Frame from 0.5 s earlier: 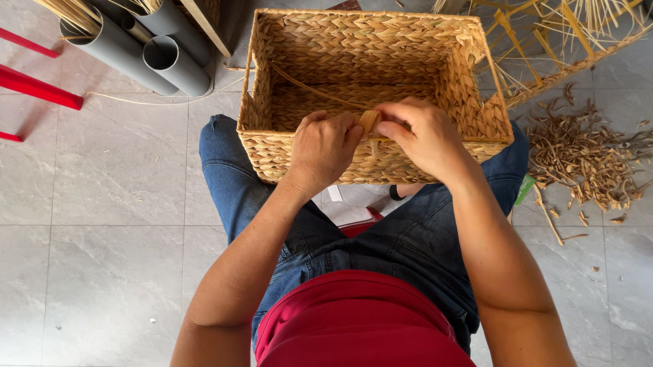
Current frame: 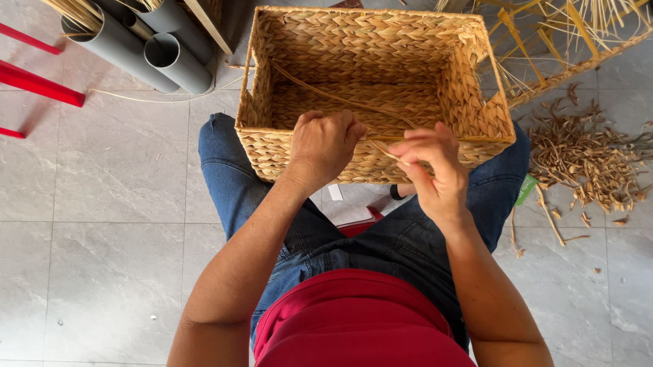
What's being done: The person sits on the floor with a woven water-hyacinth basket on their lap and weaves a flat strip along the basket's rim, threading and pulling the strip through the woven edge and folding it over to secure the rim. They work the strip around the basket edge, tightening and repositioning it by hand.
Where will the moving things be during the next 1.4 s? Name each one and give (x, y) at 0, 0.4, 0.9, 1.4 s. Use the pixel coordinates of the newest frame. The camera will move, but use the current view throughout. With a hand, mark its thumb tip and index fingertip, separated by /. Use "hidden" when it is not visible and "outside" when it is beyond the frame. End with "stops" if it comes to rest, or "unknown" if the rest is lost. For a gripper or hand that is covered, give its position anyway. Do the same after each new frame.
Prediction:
flat water-hyacinth strip: (385, 151) (378, 149) (380, 154) (375, 111)
left hand: (363, 124)/(351, 133) (363, 123)/(354, 127) (358, 143)/(371, 136) (376, 145)/(364, 136)
right hand: (397, 157)/(403, 157) (388, 159)/(387, 153) (382, 175)/(380, 170) (382, 97)/(372, 83)

